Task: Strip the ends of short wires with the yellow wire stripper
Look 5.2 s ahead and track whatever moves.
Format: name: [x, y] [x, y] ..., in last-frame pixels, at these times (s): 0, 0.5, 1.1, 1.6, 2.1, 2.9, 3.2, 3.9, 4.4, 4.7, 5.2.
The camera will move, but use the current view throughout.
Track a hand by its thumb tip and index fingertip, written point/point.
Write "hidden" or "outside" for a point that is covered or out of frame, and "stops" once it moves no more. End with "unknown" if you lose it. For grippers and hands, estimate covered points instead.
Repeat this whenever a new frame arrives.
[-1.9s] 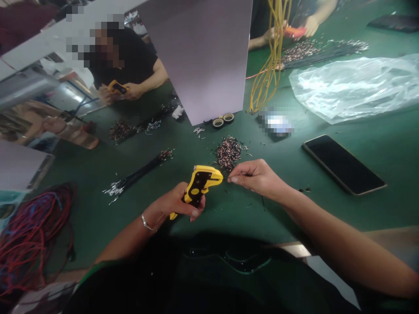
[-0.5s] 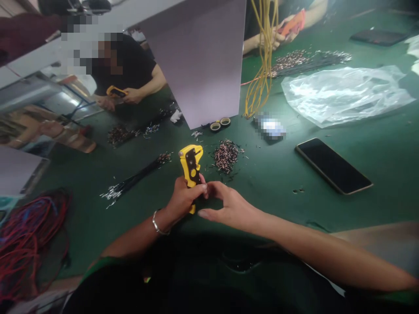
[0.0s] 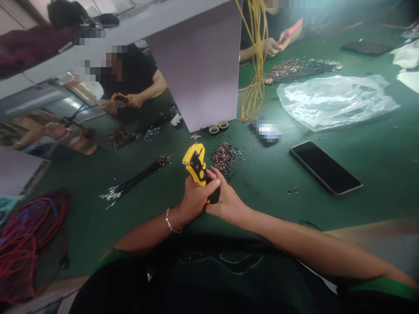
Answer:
yellow and black wire stripper: [198, 169] [203, 170] [205, 169] [206, 172] [211, 174] [208, 171] [209, 170] [224, 167] [218, 173] stops
left hand: [220, 180]/[214, 179] [224, 180]/[217, 179] [228, 179]/[219, 176] [228, 187]/[218, 178] [182, 168]/[184, 150] [187, 165]/[191, 165] [185, 164]/[189, 164] [182, 161]/[188, 162] [186, 162]/[192, 164] [189, 164]/[194, 165] [190, 166]/[195, 169]
right hand: [206, 206]/[210, 166] [207, 202]/[207, 166] [205, 202]/[207, 165] [209, 205]/[206, 173] [232, 211]/[202, 193] [233, 206]/[201, 194] [232, 210]/[198, 188] [231, 195]/[219, 176] [219, 200]/[210, 181] [218, 197]/[211, 184] [218, 195]/[214, 186]

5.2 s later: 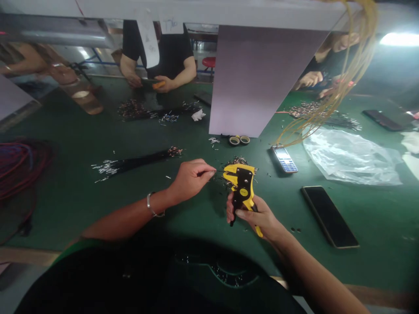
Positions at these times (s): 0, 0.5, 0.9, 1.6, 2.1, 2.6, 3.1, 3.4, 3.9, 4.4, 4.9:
yellow and black wire stripper: [244, 192] [245, 192] [246, 194] [241, 194] [248, 188] [245, 190] [257, 185] [249, 191] [244, 192] [245, 191] [245, 196]
short black wire: [219, 171] [219, 172] [220, 173] [218, 173] [214, 167] [213, 166] [224, 186] [230, 200] [233, 210] [232, 209] [229, 208]
left hand: [213, 170]/[216, 175] [213, 172]/[216, 176] [214, 172]/[217, 176] [214, 173]/[216, 175] [209, 167]/[212, 170] [208, 168]/[212, 168] [217, 187]/[221, 189] [223, 201]/[227, 205] [231, 209]/[231, 214] [229, 207]/[230, 212] [227, 207]/[224, 211]
right hand: [236, 213]/[232, 200] [237, 211]/[235, 203] [236, 211]/[236, 207] [233, 210]/[236, 206] [238, 205]/[238, 196] [240, 209]/[234, 195] [245, 206]/[242, 189] [237, 208]/[237, 198] [235, 214]/[236, 202] [238, 214]/[237, 203] [238, 219]/[236, 207]

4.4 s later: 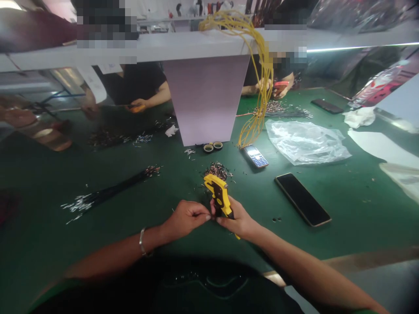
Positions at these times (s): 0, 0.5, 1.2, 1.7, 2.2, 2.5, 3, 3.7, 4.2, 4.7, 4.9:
yellow and black wire stripper: [220, 197] [221, 202] [224, 199] [253, 181] [222, 204] [220, 206] [217, 209] [222, 206] stops
short black wire: [212, 217] [209, 217] [207, 217] [194, 188] [193, 187] [195, 188] [194, 191] [196, 190] [198, 188] stops
left hand: [209, 216]/[211, 221] [207, 217]/[206, 222] [205, 219]/[206, 223] [189, 191]/[192, 192] [187, 189]/[190, 190] [187, 190]/[191, 192] [189, 192]/[193, 195] [191, 193]/[194, 195] [191, 190]/[195, 192] stops
right hand: [217, 221]/[215, 210] [218, 227]/[214, 214] [217, 220]/[215, 207] [246, 202]/[240, 186] [226, 237]/[210, 216] [223, 238]/[207, 219] [217, 237]/[207, 222] [216, 231]/[215, 226] [217, 225]/[218, 219] stops

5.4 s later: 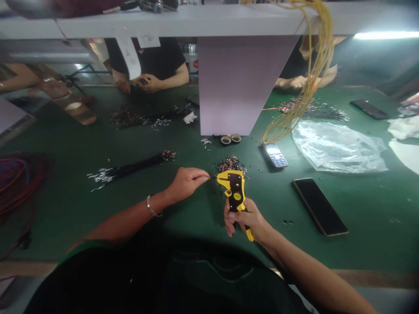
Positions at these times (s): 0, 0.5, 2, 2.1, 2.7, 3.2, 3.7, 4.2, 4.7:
yellow and black wire stripper: [236, 196] [236, 198] [240, 190] [240, 192] [230, 193] [211, 216] [217, 217] stops
short black wire: [213, 177] [212, 177] [210, 175] [211, 175] [205, 170] [207, 173] [210, 177] [215, 185] [219, 190]
left hand: [207, 176]/[209, 180] [207, 176]/[209, 180] [204, 178]/[207, 178] [203, 178]/[207, 178] [198, 174]/[203, 172] [200, 177]/[203, 175] [202, 181]/[207, 180] [205, 189]/[213, 187] [209, 197]/[215, 195]
right hand: [229, 216]/[229, 210] [226, 215]/[227, 211] [236, 211]/[227, 197] [237, 213]/[227, 198] [230, 211]/[227, 200] [224, 222]/[219, 209] [225, 203]/[222, 201] [223, 189]/[222, 189] [228, 189]/[223, 192]

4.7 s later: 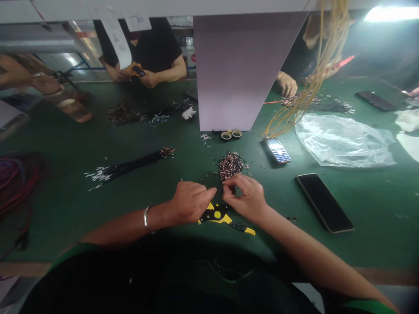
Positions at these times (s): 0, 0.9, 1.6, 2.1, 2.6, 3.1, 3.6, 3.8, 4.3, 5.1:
yellow and black wire stripper: [219, 215] [219, 215] [219, 215] [219, 215] [216, 215] [233, 203] [209, 201] [215, 189] [242, 208] [268, 197]
short black wire: [220, 188] [221, 190] [222, 192] [217, 186] [207, 174] [198, 160] [193, 156] [191, 155] hidden hidden
left hand: [209, 195]/[216, 193] [211, 198]/[219, 198] [210, 202]/[221, 199] [207, 188]/[212, 189] [202, 176]/[206, 177] [193, 163]/[197, 164] [188, 158]/[192, 159] [188, 157]/[191, 158] [186, 157]/[189, 159] [211, 166]/[213, 169]
right hand: [229, 187]/[224, 190] [231, 185]/[229, 191] [233, 188]/[231, 194] [234, 185]/[230, 188] [226, 228]/[224, 205] [236, 214]/[231, 205] [214, 200]/[207, 207] [221, 186]/[215, 191] [248, 208]/[241, 214] [269, 218]/[253, 203]

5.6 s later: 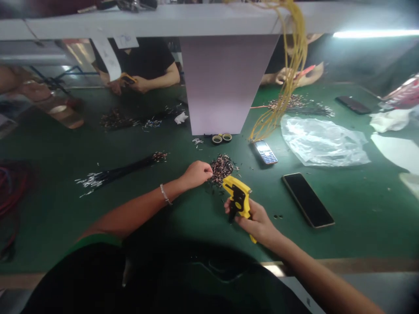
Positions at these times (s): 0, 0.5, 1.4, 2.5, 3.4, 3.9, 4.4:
yellow and black wire stripper: [240, 201] [231, 199] [224, 186] [223, 189] [225, 191] stops
short black wire: [213, 174] [203, 168] [200, 168] [204, 173] stops
left hand: [210, 174]/[212, 178] [199, 165]/[201, 165] [194, 170]/[197, 171] [198, 174]/[201, 176] stops
right hand: [235, 221]/[229, 208] [230, 223]/[221, 209] [222, 211]/[209, 196] [218, 211]/[211, 202] [217, 212]/[219, 211] [215, 209]/[220, 209] [216, 204]/[223, 205]

